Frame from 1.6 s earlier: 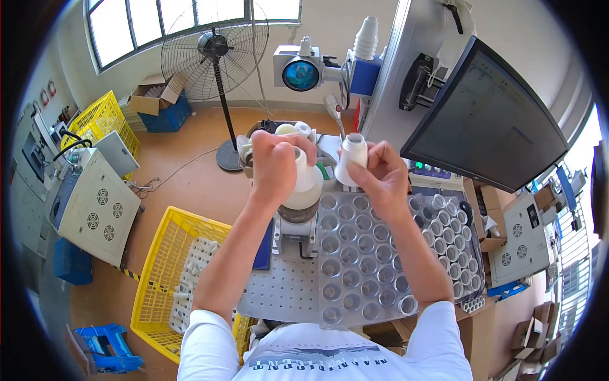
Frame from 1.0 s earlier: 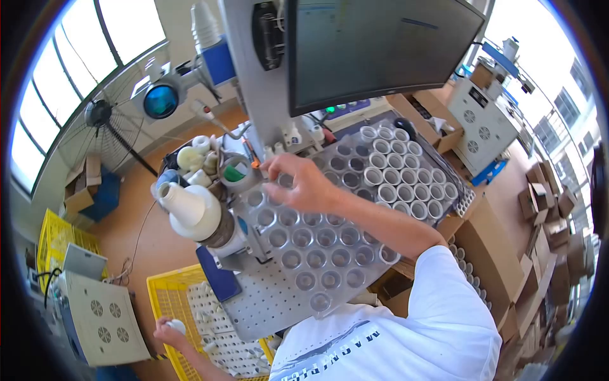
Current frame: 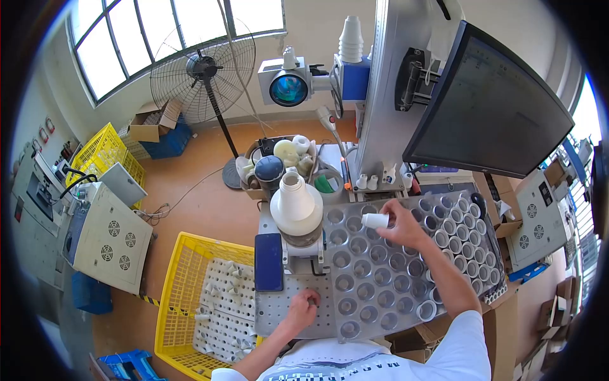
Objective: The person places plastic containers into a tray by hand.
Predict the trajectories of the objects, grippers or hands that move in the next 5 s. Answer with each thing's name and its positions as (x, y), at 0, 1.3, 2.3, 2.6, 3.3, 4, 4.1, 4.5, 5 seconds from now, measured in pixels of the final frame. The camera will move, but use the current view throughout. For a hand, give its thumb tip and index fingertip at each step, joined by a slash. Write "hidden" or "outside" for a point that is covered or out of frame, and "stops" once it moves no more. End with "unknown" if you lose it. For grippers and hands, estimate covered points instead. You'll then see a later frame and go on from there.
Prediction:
white plastic cone container: (293, 191) (293, 191) (216, 245) (180, 297) hidden hidden hidden hidden hidden
white plastic cone container: (376, 221) (370, 227) (291, 192) stops
left hand: (308, 307)/(316, 303) (307, 306)/(316, 301) (193, 249)/(209, 250) (174, 292)/(179, 290) (313, 300)/(318, 299) stops
right hand: (381, 231)/(387, 215) (373, 236)/(381, 225) (290, 208)/(314, 200) (370, 206)/(378, 199) (448, 206)/(453, 200) (453, 209)/(460, 206) (453, 209)/(460, 206) (453, 209)/(460, 206) (458, 207)/(465, 206)

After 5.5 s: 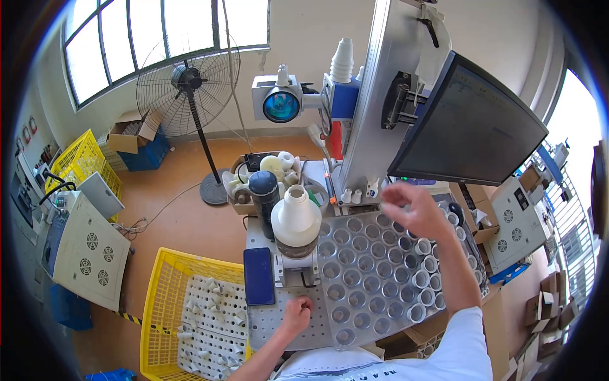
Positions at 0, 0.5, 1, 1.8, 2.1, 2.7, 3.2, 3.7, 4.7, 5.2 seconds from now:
stack of white plastic cones: (343, 60) (343, 60) (343, 60) (341, 58) (339, 55) (342, 35) (345, 307) (339, 315) (362, 298) (352, 310)
short stack of white plastic cones: hidden hidden hidden hidden hidden hidden hidden hidden (323, 323) (320, 340)
left hand: (302, 311)/(310, 309) (304, 309)/(310, 309) (304, 308)/(310, 308) (304, 308)/(310, 307) (304, 308)/(310, 307) (301, 310)/(310, 309) (320, 315)/(337, 306) (320, 317)/(326, 312) (312, 322)/(324, 317) (305, 335)/(322, 336)
right hand: (386, 208)/(385, 195) (331, 36)/(338, 29) (337, 40)/(348, 40) (326, 59)/(354, 51) (325, 72)/(347, 58) (319, 59)/(340, 39) (327, 336)/(333, 296) (334, 325)/(337, 299) (379, 281)/(360, 284) (360, 310)/(356, 294)

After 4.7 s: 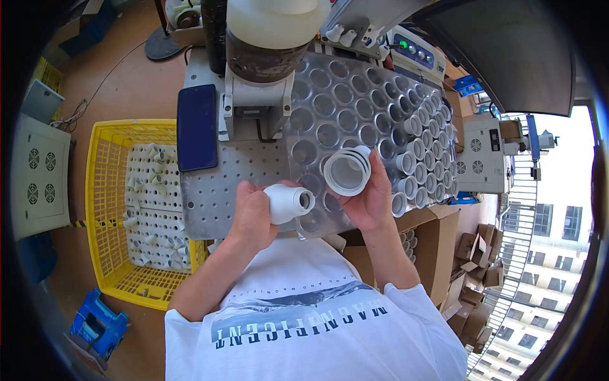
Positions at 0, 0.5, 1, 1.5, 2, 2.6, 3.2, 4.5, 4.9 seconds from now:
stack of white plastic cones: (347, 170) (336, 188) (329, 198) (299, 242) (288, 245) (326, 236) (294, 249) (311, 236) (305, 235)
short stack of white plastic cones: (288, 203) (292, 240) (292, 242) (270, 270) (262, 277) (244, 257) (263, 273) (220, 237) (225, 234)
left hand: (272, 200)/(291, 194) (267, 232)/(294, 232) (268, 230)/(300, 232) (264, 264)/(279, 260) (252, 268)/(272, 268) (219, 246)/(250, 250) (253, 260)/(270, 263) (214, 218)/(218, 220) (211, 211)/(218, 220)
right hand: (379, 150)/(350, 148) (355, 191)/(345, 162) (339, 218)/(338, 177) (300, 261)/(297, 221) (286, 265)/(283, 227) (322, 252)/(311, 210) (288, 270)/(285, 234) (302, 263)/(288, 215) (298, 264)/(281, 217)

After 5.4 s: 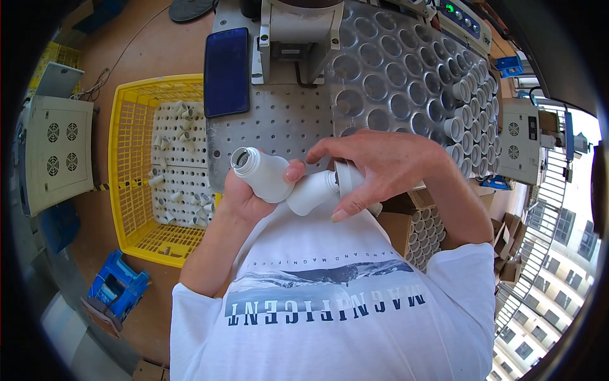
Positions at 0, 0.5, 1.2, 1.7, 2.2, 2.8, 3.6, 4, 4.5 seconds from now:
stack of white plastic cones: (347, 181) (328, 192) (334, 179) (397, 111) hidden hidden hidden hidden hidden
short stack of white plastic cones: (262, 173) (304, 257) (300, 241) (311, 254) (60, 312) (175, 158) (188, 145) (190, 138) hidden
left hand: (255, 143)/(263, 156) (284, 275)/(317, 241) (252, 240)/(319, 225) (95, 265)/(362, 194) unknown
right hand: (342, 222)/(318, 161) (345, 224)/(319, 168) (361, 224)/(315, 153) (390, 181)/(371, 69) unknown

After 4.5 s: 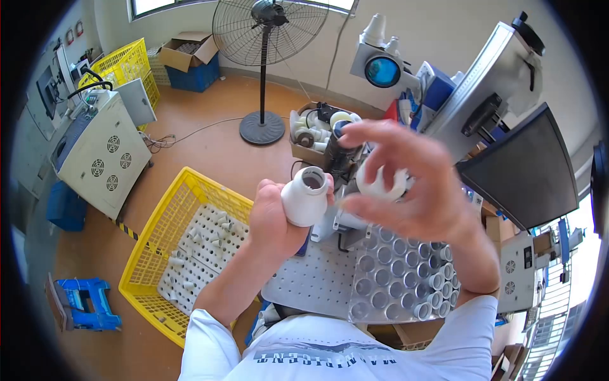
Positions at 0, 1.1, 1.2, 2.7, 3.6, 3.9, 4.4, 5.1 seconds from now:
short stack of white plastic cones: (305, 195) (450, 236) (446, 239) (400, 276) (398, 271) (397, 267) (507, 155) (444, 62)
white plastic cone container: hidden (375, 264) (377, 264) (389, 280) (383, 269) (388, 267) hidden hidden
left hand: (280, 172)/(314, 178) (365, 254)/(372, 245) (366, 253)/(366, 243) (391, 294)/(400, 273) (392, 286)/(390, 266) (398, 284)/(404, 264) (367, 297)/(381, 281) (354, 296)/(369, 280)
right hand: (352, 202)/(352, 140) (476, 229)/(454, 226) (474, 232)/(453, 230) (413, 287)/(408, 261) (405, 285)/(409, 257) (403, 277)/(407, 252) (519, 161)/(514, 142) (436, 58)/(446, 55)

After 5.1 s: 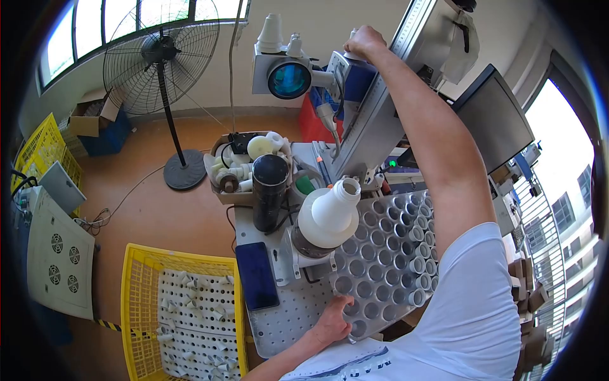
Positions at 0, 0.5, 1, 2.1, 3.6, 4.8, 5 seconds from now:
white plastic cone container: hidden hidden hidden (417, 220) (281, 294) (273, 172) (273, 172)
left hand: (345, 321)/(353, 302) (341, 320)/(351, 304) (332, 323)/(328, 312) (287, 305)/(299, 287) (272, 372)/(301, 330) (161, 328)/(161, 320) (224, 335)/(224, 322)
right hand: (346, 45)/(356, 37) (364, 38)/(382, 19) (413, 220)/(408, 206) (432, 235)/(436, 219) (312, 353)/(311, 319) (426, 203)/(433, 196) (430, 199)/(435, 196)

